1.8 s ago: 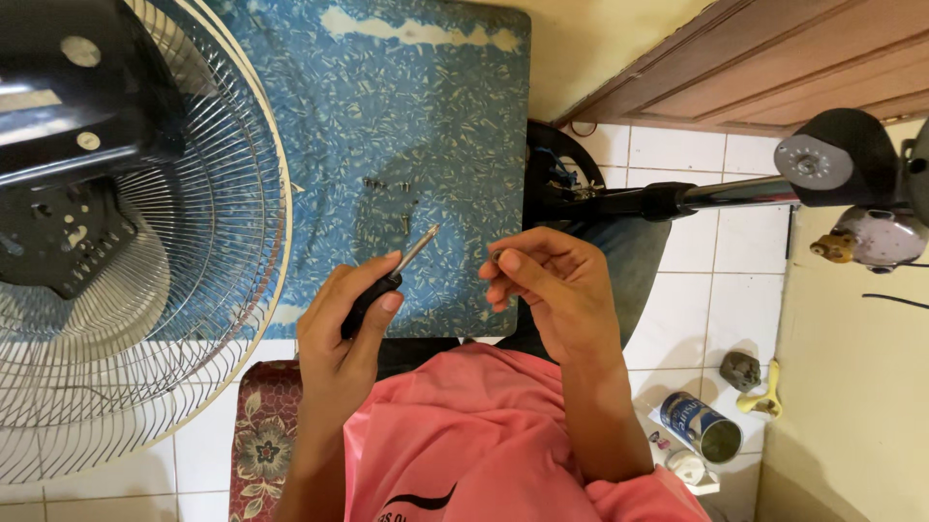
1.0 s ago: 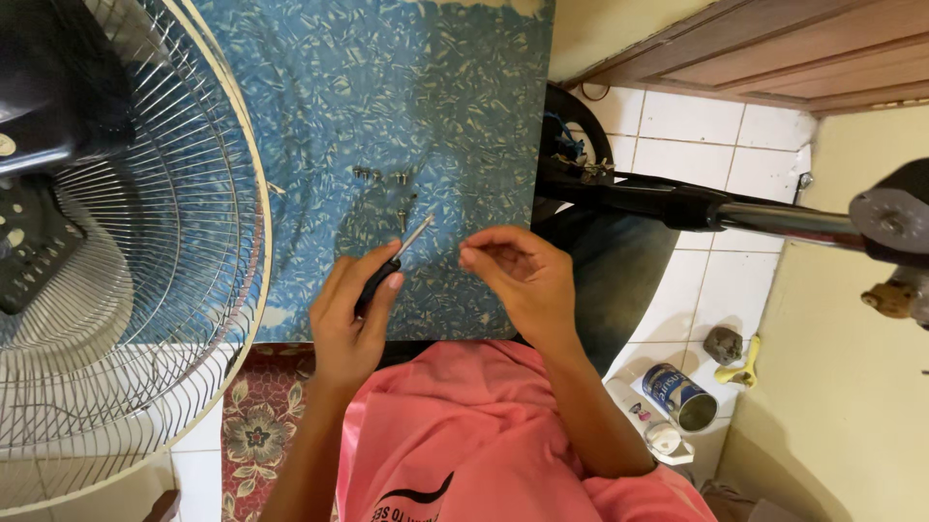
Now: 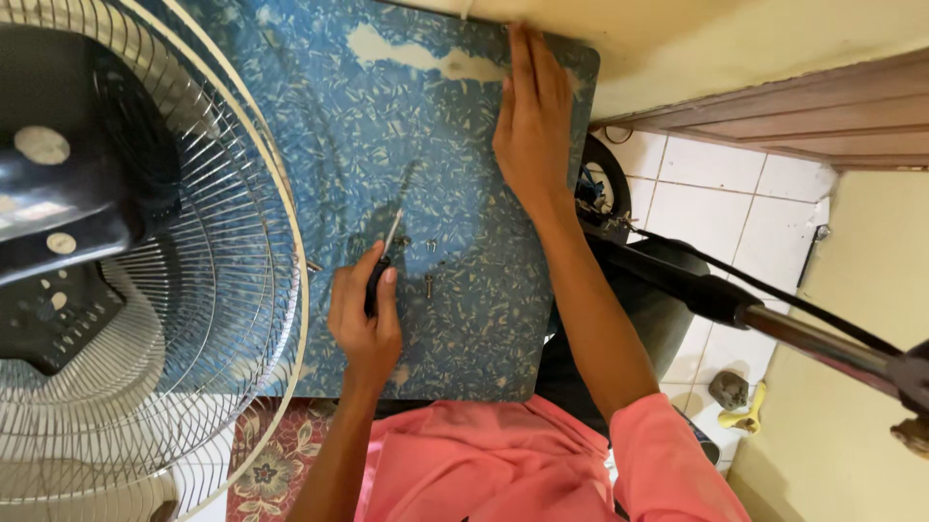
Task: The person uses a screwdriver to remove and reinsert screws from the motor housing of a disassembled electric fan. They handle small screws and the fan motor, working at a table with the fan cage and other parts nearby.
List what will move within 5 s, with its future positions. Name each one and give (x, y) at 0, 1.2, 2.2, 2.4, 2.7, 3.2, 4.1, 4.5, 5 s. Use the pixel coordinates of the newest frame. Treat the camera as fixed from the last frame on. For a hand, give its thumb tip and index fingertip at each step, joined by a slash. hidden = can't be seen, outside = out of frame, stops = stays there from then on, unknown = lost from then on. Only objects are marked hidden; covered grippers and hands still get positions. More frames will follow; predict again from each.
black-handled screwdriver: (383, 261) (372, 248) (396, 294) (399, 303) (412, 316) (467, 347) (610, 454) (546, 455) (275, 488)
left hand: (386, 269)/(377, 246) (377, 254)/(366, 230) (398, 306)/(392, 282) (402, 312)/(396, 288) (416, 325)/(412, 304) (467, 357)/(464, 336) (608, 461)/(617, 447) (545, 461)/(549, 448) (289, 491)/(255, 486)
right hand: (504, 73)/(513, 18) (508, 79)/(517, 46) (484, 288)/(495, 254) (483, 297)/(496, 263) (492, 312)/(504, 281) (566, 358)/(588, 327) outside outside outside

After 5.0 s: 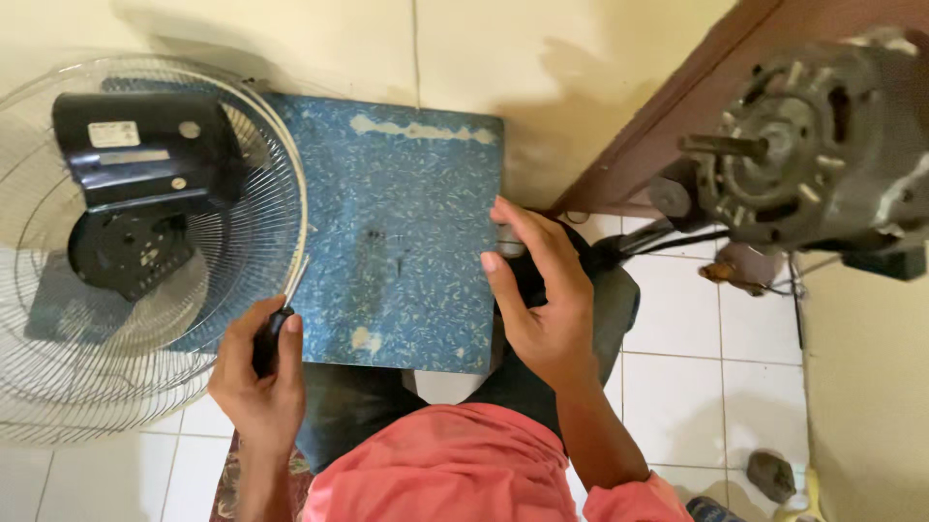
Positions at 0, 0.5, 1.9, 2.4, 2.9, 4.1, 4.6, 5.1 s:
black-handled screwdriver: (283, 309) (201, 335) (112, 315) (112, 312) (107, 316) (110, 320) (124, 320) (279, 303)
left hand: (292, 316)/(271, 301) (213, 339)/(194, 327) (121, 318)/(106, 310) (120, 317)/(106, 308) (114, 318)/(100, 309) (118, 324)/(106, 315) (134, 323)/(115, 309) (287, 310)/(274, 295)
right hand: (488, 256)/(503, 207) (313, 259)/(299, 218) (239, 244)/(228, 210) (229, 252)/(215, 215) (214, 266)/(199, 224) (217, 283)/(204, 242) (224, 286)/(209, 246) (352, 306)/(345, 271)

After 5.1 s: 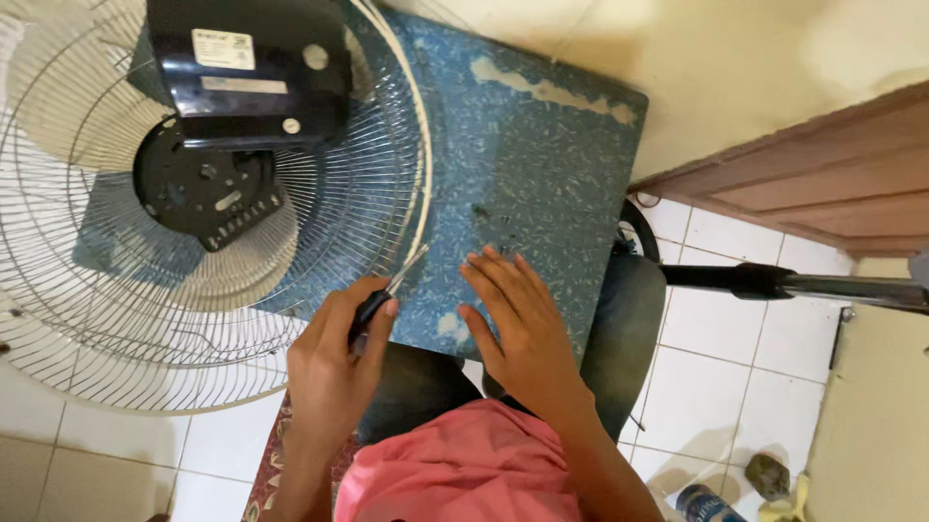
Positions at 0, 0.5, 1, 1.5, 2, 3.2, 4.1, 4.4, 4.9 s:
black-handled screwdriver: (385, 293) (461, 291) (457, 279) (457, 278) (460, 281) (753, 381) (855, 382) (869, 378) (888, 380)
left hand: (392, 302)/(380, 282) (467, 304)/(456, 285) (463, 288)/(452, 275) (465, 288)/(450, 268) (467, 287)/(457, 273) (742, 394)/(767, 370) (839, 386)/(882, 376) (854, 378)/(905, 372) (873, 381)/outside
right hand: (464, 309)/(465, 269) (530, 304)/(539, 277) (524, 279)/(534, 249) (522, 279)/(529, 259) (531, 284)/(540, 278) (914, 426)/outside outside outside outside

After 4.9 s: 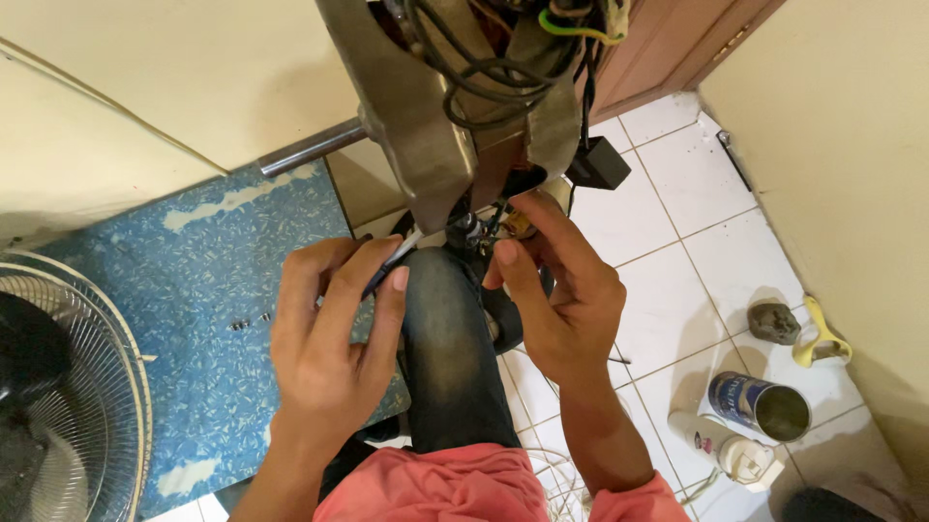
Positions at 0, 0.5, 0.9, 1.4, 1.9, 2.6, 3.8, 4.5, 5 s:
black-handled screwdriver: (380, 271) (365, 270) (349, 276) (350, 278) (379, 260) (372, 261) (384, 244) (398, 246) (396, 240)
left hand: (397, 272)/(389, 241) (392, 278)/(380, 242) (369, 288)/(371, 249) (388, 275)/(385, 230) (388, 289)/(372, 251) (383, 288)/(359, 244) (389, 258)/(369, 243) (388, 268)/(387, 249) (403, 261)/(389, 236)
right hand: (500, 250)/(517, 197) (503, 250)/(518, 202) (506, 256)/(524, 207) (513, 247)/(526, 212) (513, 241)/(527, 208) (509, 242)/(521, 204) (507, 241)/(522, 202) (515, 222)/(527, 203) (512, 221)/(523, 205)

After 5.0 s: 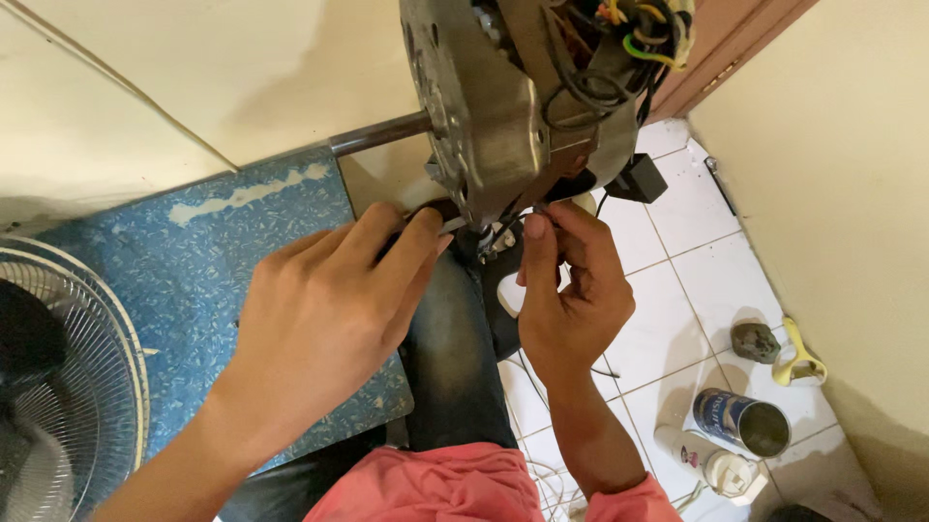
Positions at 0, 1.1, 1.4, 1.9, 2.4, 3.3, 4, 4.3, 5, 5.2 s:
black-handled screwdriver: (430, 232) (436, 227) (435, 228) (407, 255) (432, 261) (437, 256) (415, 262) (393, 285) (275, 395) (238, 423)
long metal bolt: hidden hidden hidden hidden hidden hidden (468, 205) (460, 233) (339, 344) (304, 369)
left hand: (434, 253)/(424, 228) (435, 248)/(425, 237) (436, 245)/(426, 235) (477, 241)/(455, 227) (497, 230)/(479, 212) (488, 227)/(480, 206) (459, 223)/(453, 208) (441, 250)/(435, 238) (334, 356)/(317, 339) (300, 382)/(277, 365)
right hand: (534, 222)/(545, 207) (540, 219)/(550, 213) (542, 217)/(552, 211) (544, 216)/(555, 205) (543, 217)/(555, 208) (544, 217)/(555, 205) (540, 227)/(562, 196) (520, 252)/(535, 231) (357, 341)/(351, 331) (325, 359)/(318, 353)

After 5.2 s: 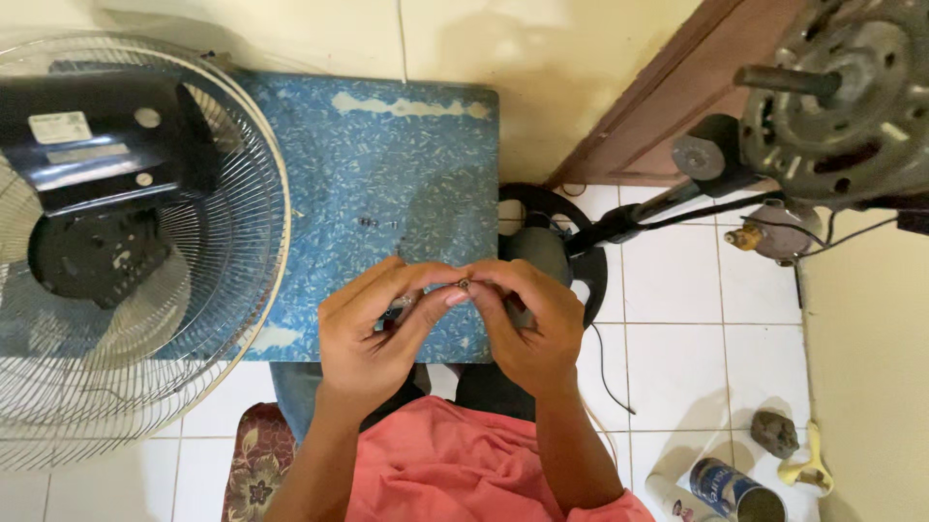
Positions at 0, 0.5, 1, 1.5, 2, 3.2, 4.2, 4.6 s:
black-handled screwdriver: (396, 307) (355, 329) (349, 335) (336, 323) (336, 330) (354, 340) (399, 307) (403, 304)
long metal bolt: (463, 284) (423, 293) (427, 307) (394, 312) (394, 315) (385, 304) (428, 280) (431, 279)
left hand: (460, 294)/(453, 269) (417, 307)/(408, 270) (398, 318)/(405, 294) (386, 309)/(384, 296) (383, 313)/(376, 303) (383, 314)/(369, 303) (421, 290)/(411, 280) (426, 287)/(418, 277)
right hand: (474, 282)/(476, 274) (440, 287)/(439, 279) (429, 318)/(429, 301) (432, 325)/(411, 308) (415, 342)/(404, 312) (433, 278)/(431, 273) (439, 262)/(440, 245) (450, 261)/(455, 247)

